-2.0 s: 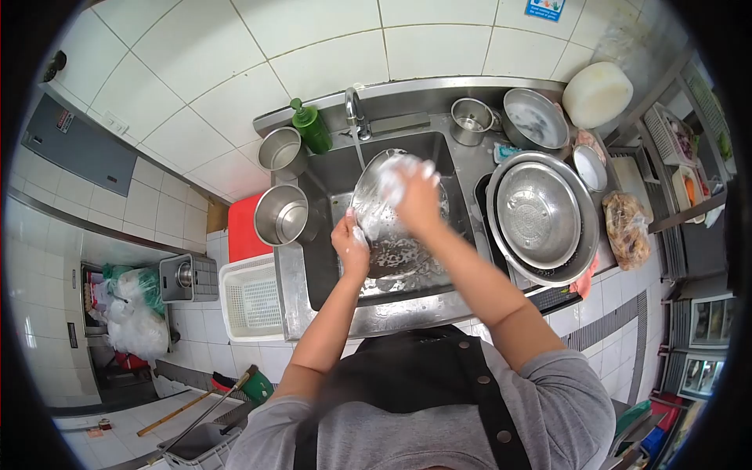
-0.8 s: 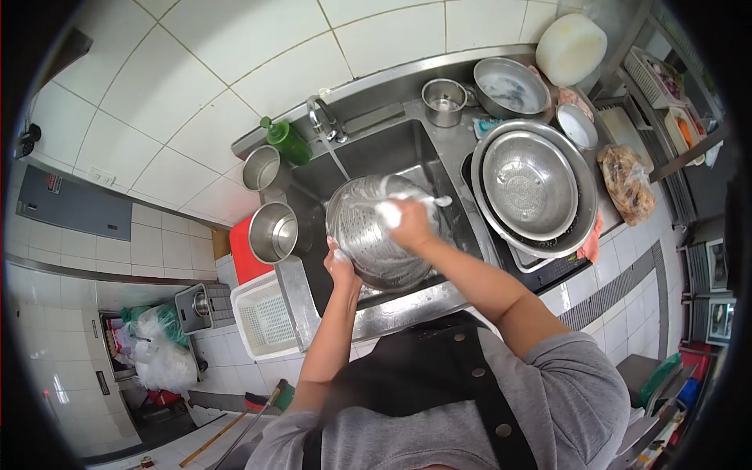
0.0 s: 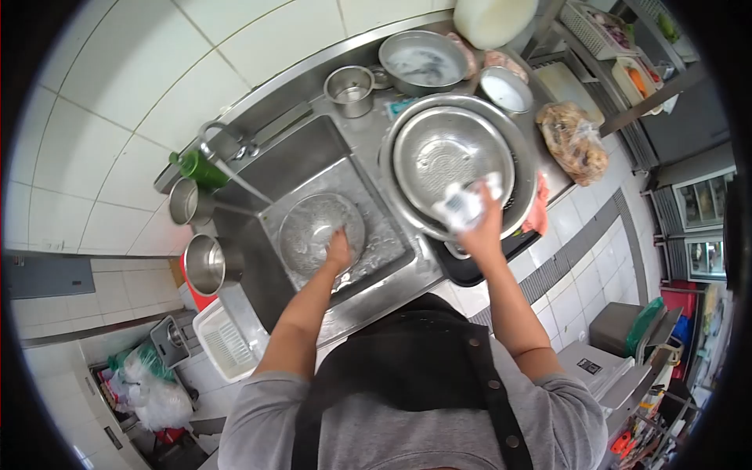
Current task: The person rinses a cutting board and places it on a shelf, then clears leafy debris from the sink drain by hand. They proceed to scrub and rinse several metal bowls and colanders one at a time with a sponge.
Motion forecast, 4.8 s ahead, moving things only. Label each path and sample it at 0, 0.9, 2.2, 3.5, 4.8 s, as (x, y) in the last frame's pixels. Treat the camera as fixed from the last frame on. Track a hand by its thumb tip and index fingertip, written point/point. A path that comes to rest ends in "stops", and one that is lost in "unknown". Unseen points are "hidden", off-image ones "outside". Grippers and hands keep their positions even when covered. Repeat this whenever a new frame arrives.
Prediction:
soapy green sponge: (463, 206) (511, 124) (503, 88) (278, 229) (286, 183)
medium steel colander: (452, 163) (491, 119) (286, 191) (312, 250) (313, 238)
left hand: (347, 240)/(343, 225) (424, 153)/(399, 132) (252, 196)/(247, 191) (282, 294)/(281, 285) (290, 290)/(285, 277)
right hand: (449, 204)/(469, 192) (506, 128)/(513, 109) (512, 84)/(512, 70) (284, 251)/(259, 231) (286, 205)/(265, 190)

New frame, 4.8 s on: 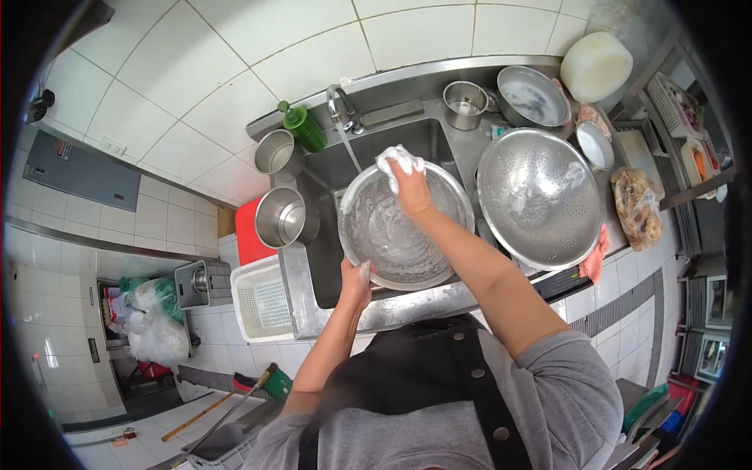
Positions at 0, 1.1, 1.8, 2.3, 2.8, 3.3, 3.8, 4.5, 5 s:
soapy green sponge: (398, 166) (392, 265) (431, 148) (402, 194) (441, 218) (431, 244) (570, 243) (617, 165) (587, 143)
medium steel colander: (405, 224) (376, 212) (400, 212) (385, 217) (379, 216) (396, 228) (404, 229) stops
large steel colander: (539, 199) (539, 199) (539, 199) (539, 199) (539, 199) (539, 199) (539, 199) (475, 196) (389, 210)
left hand: (373, 265)/(370, 252) (342, 252)/(336, 234) (325, 204)/(343, 218) (334, 216)/(353, 221) (324, 228)/(341, 221) (412, 243)/(403, 230) (437, 202)/(434, 198) (395, 216)/(396, 205) (337, 223)/(336, 215)
right hand: (390, 186)/(378, 165) (388, 273)/(382, 258) (421, 163)/(419, 144) (389, 201)/(388, 181) (425, 215)/(433, 203) (427, 251)/(429, 238) (561, 253)/(570, 223) (618, 165)/(618, 163) (583, 153)/(581, 143)

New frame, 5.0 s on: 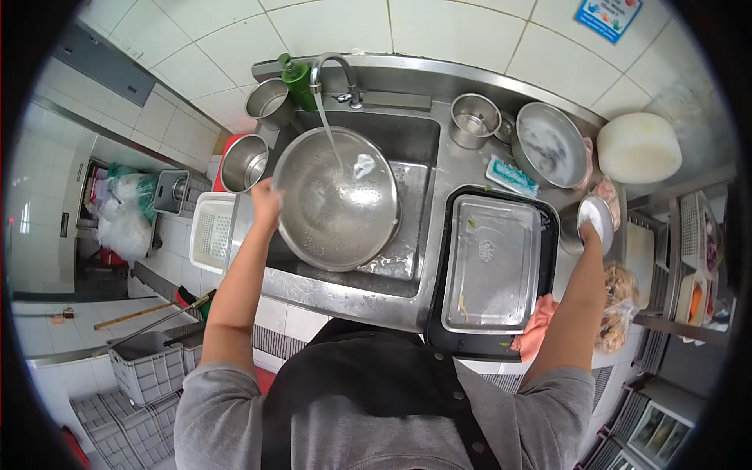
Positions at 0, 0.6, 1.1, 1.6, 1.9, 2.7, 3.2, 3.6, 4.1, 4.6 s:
soapy green sponge: (591, 219) (582, 256) (306, 242) (264, 226) (364, 229) (310, 175) (323, 263) (407, 166) (366, 158) (382, 262)
large steel colander: (335, 199) (359, 169) (297, 209) (303, 218) (299, 216) (317, 243) (327, 217) (332, 227) (330, 211) (331, 204)
left hand: (283, 191)/(286, 183) (334, 136)/(331, 134) (261, 214)/(248, 212) (253, 219)/(242, 212) (253, 218)/(241, 212) (267, 234)/(257, 229) (281, 182)/(274, 180) (272, 174)/(279, 181) (280, 201)/(289, 219) (266, 203)/(289, 207)
right hand: (582, 227)/(586, 215) (591, 249)/(591, 243) (310, 254)/(300, 230) (260, 230)/(265, 205) (363, 234)/(362, 222) (302, 191)/(304, 160) (318, 282)/(312, 247) (373, 184)/(377, 156) (335, 168)/(345, 154) (367, 258)/(384, 245)

